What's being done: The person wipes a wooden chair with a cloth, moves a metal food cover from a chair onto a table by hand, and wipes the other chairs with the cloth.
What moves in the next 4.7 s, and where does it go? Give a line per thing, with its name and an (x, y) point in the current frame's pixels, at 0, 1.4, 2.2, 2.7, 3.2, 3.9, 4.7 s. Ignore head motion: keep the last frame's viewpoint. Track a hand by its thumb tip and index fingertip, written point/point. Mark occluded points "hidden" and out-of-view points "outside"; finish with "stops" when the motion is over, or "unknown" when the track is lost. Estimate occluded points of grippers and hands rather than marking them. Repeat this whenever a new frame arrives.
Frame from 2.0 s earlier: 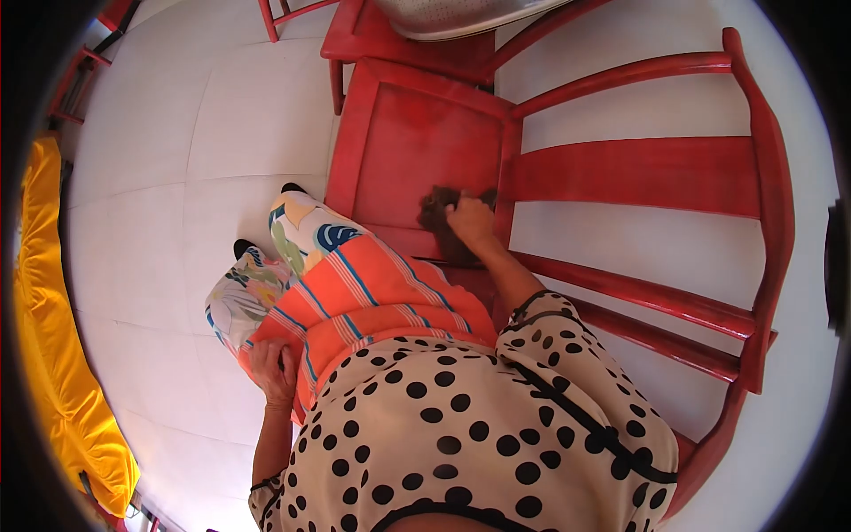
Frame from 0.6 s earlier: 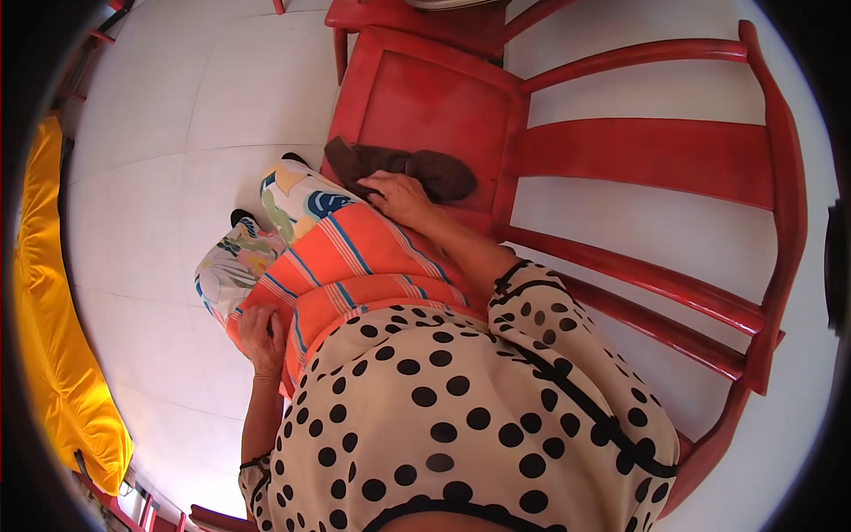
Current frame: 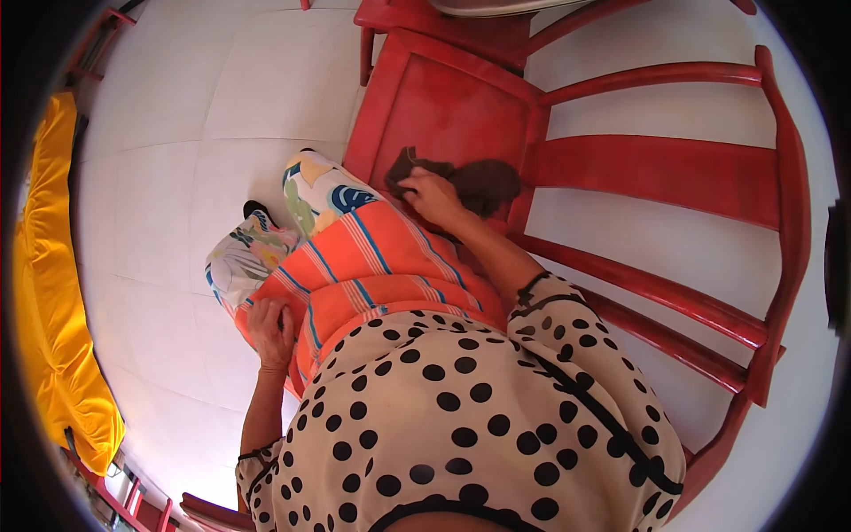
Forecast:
brown cloth: (459, 182) (436, 135) (437, 132) (436, 134) (417, 124) (430, 141) (492, 179)
right hand: (408, 195)/(401, 183) (430, 90)/(434, 68) (417, 78)/(418, 53) (421, 84)/(416, 58) (399, 71)/(410, 55) (405, 96)/(408, 72) (499, 143)/(508, 125)

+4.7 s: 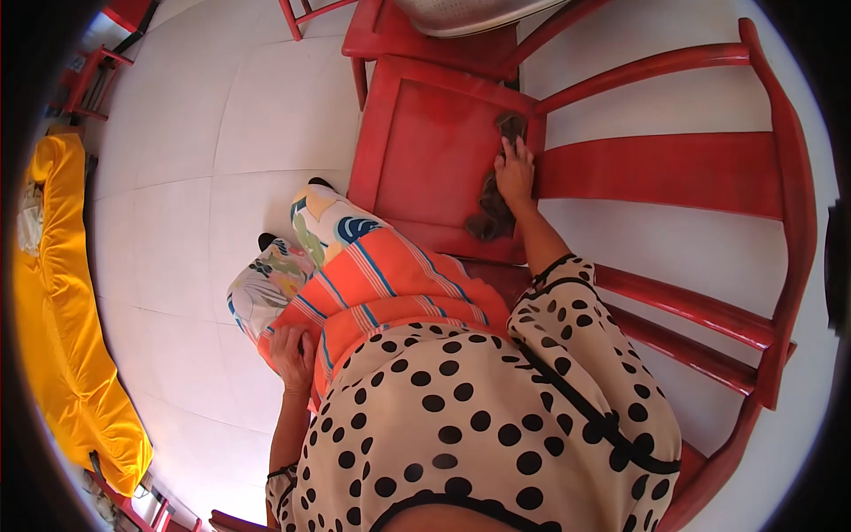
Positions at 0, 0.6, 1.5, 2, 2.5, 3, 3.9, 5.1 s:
brown cloth: (495, 194) (428, 217) (506, 151) (424, 111) (419, 189) (481, 163) (469, 124) (452, 155)
right hand: (498, 157)/(505, 138) (438, 232)/(434, 219) (516, 120)/(529, 106) (382, 99)/(376, 81) (409, 222)/(394, 209) (484, 181)/(489, 158) (471, 141)/(479, 123) (462, 133)/(459, 119)

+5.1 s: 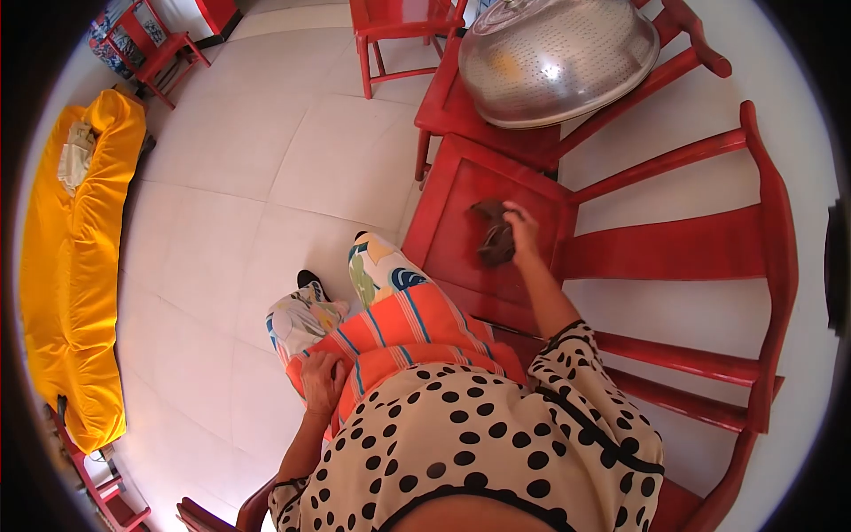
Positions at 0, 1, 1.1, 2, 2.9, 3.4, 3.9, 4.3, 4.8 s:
brown cloth: (495, 233) (435, 201) (432, 214) (529, 284) (552, 226) (545, 210) (504, 191) (484, 205) (479, 246)
left hand: (341, 363)/(339, 361) (338, 356)/(338, 353) (340, 357)/(340, 353) (346, 359)/(345, 357) (349, 358)/(347, 356) (347, 355)/(346, 352) (343, 354)/(342, 351) (341, 360)/(339, 356) (345, 343)/(342, 340)
right hand: (506, 215)/(505, 203) (426, 202)/(417, 188) (423, 218)/(412, 204) (535, 293)/(541, 280) (563, 209)/(574, 210) (554, 191)/(561, 184) (476, 173)/(482, 157) (444, 198)/(440, 173) (444, 250)/(433, 228)

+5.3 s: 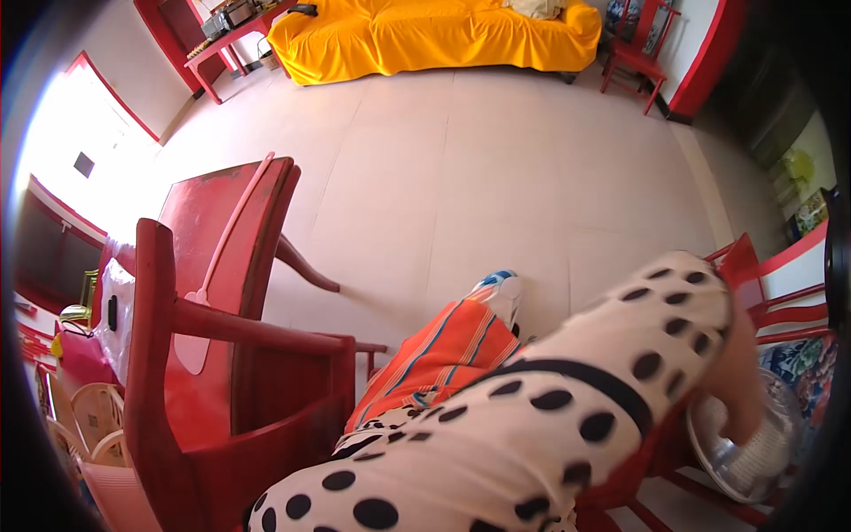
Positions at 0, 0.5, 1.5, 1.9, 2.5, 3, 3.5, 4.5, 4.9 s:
brown cloth: hidden hidden (601, 438) (600, 440) (601, 439) (600, 441) (615, 428) stops
left hand: (708, 408)/(711, 402) (736, 412)/(736, 408) (476, 352)/(492, 362) (479, 355)/(494, 362) stops
right hand: (589, 411)/(605, 399) (590, 408)/(607, 393) (593, 412)/(611, 398) (592, 411)/(610, 397) (593, 411)/(610, 398) (592, 411)/(609, 397) (634, 421)/(646, 422) (637, 409)/(653, 405) (640, 411)/(654, 405)

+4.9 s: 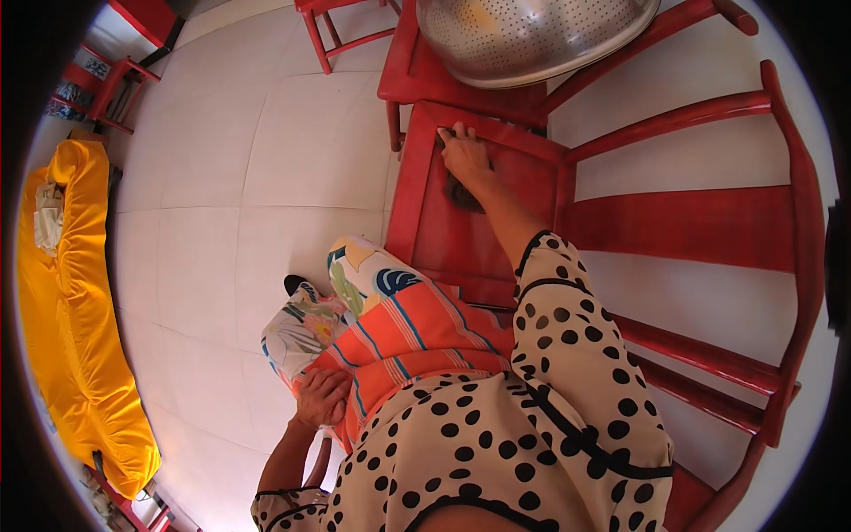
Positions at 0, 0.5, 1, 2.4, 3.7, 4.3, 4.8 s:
brown cloth: (461, 188) (478, 160) (510, 197) (464, 251) (469, 247) (479, 221) (489, 219)
right hand: (445, 151)/(442, 129) (445, 146)/(449, 140) (516, 170)/(517, 167) (459, 233)/(458, 212) (461, 223)/(458, 205) (498, 191)/(502, 172) (486, 234)/(503, 206)

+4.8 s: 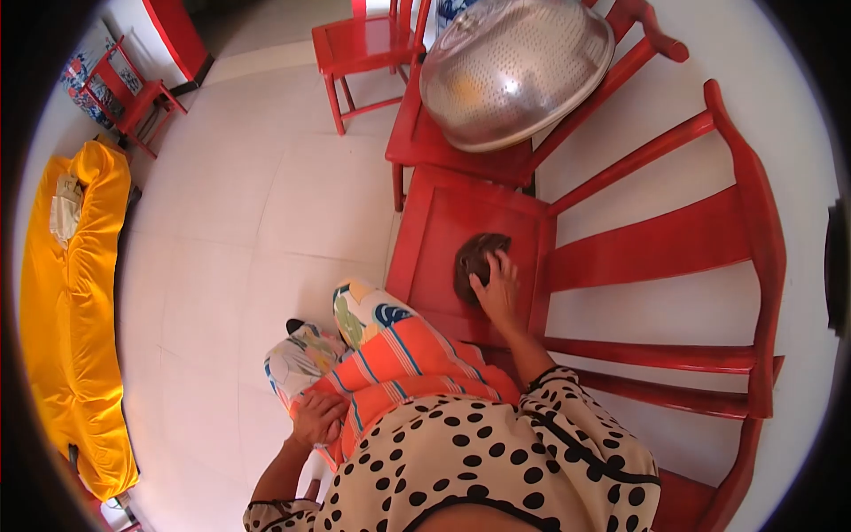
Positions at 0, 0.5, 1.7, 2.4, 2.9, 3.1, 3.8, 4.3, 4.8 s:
brown cloth: (476, 265) (469, 216) (456, 284) (456, 284) (456, 284) (456, 284) (456, 284) hidden hidden
perforated metal food cover: (516, 72) (516, 72) (516, 72) (492, 58) (450, 107) (424, 129) (235, 282) (155, 387) outside
left hand: (335, 419)/(344, 407) (337, 417)/(344, 404) (417, 322)/(419, 315) (412, 323)/(412, 316) (414, 323)/(410, 318) (413, 323)/(409, 319) (257, 396)/(255, 336) (176, 464)/(154, 437) unknown
right hand: (473, 278)/(488, 253) (460, 214)/(473, 194) (538, 154)/(540, 143) (465, 116)/(470, 105) (499, 102)/(498, 80) (500, 106)/(500, 78) (297, 169)/(282, 139) (223, 261)/(200, 256) (107, 413)/(116, 429)

